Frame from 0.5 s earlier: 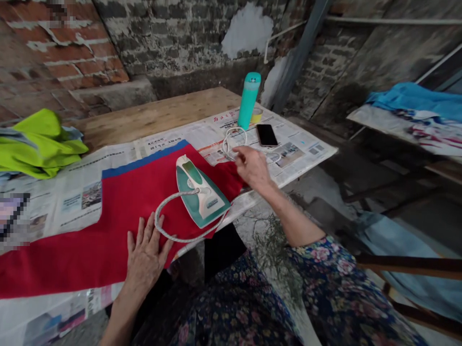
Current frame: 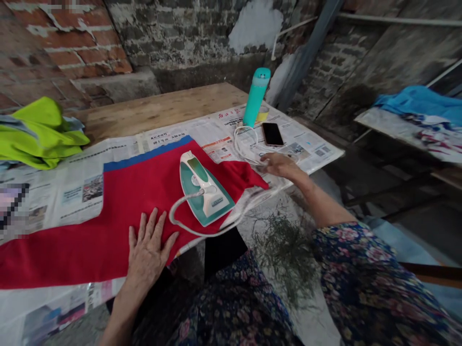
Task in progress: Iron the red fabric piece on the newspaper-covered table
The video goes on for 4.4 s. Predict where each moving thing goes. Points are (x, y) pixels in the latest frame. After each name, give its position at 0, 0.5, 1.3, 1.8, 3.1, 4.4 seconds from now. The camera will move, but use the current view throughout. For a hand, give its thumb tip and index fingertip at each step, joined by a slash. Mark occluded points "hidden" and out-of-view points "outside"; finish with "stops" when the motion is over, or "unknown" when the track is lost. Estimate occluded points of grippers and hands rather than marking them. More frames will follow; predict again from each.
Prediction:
teal and white corded iron: (204, 189) (204, 189) (204, 189) (204, 189) (260, 178) (232, 189)
red top with blue hem: (152, 197) (152, 197) (149, 197) (150, 198) (152, 212) (152, 212)
left hand: (169, 233)/(165, 213) (171, 231)/(165, 213) (169, 232)/(165, 213) (170, 231)/(166, 213) (180, 231)/(177, 213) (181, 232)/(178, 215)
right hand: (259, 170)/(255, 164) (269, 165)/(261, 162) (262, 169)/(259, 174) (264, 147)/(257, 138) (245, 166)/(249, 164) (217, 179)/(217, 174)

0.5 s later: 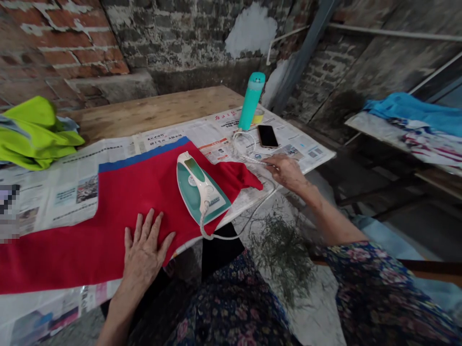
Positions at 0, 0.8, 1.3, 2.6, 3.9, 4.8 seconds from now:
teal and white corded iron: (201, 189) (201, 189) (201, 189) (256, 179) (228, 190) (207, 175)
red top with blue hem: (147, 199) (146, 198) (147, 199) (146, 215) stops
left hand: (167, 233)/(162, 215) (166, 233)/(161, 215) (167, 233)/(162, 215) (177, 233)/(174, 214) (178, 234)/(175, 216) (217, 231)/(224, 220)
right hand: (265, 166)/(257, 164) (258, 170)/(255, 175) (260, 149)/(253, 140) (241, 167)/(245, 166) (214, 180)/(214, 176) (190, 172)/(188, 166)

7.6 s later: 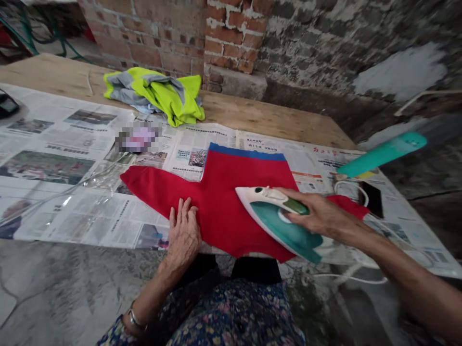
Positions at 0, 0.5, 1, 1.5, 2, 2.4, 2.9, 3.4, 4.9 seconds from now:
teal and white corded iron: (283, 221) (296, 199) (307, 181) (288, 215) (285, 232) (283, 219) (279, 183) (308, 226) (270, 171)
left hand: (191, 223)/(195, 209) (195, 217)/(199, 204) (196, 216)/(199, 202) (193, 213)/(193, 197) (192, 214)/(191, 196) (193, 217)/(195, 202) (193, 216)/(195, 200) (193, 214)/(196, 197) (184, 213)/(192, 196)

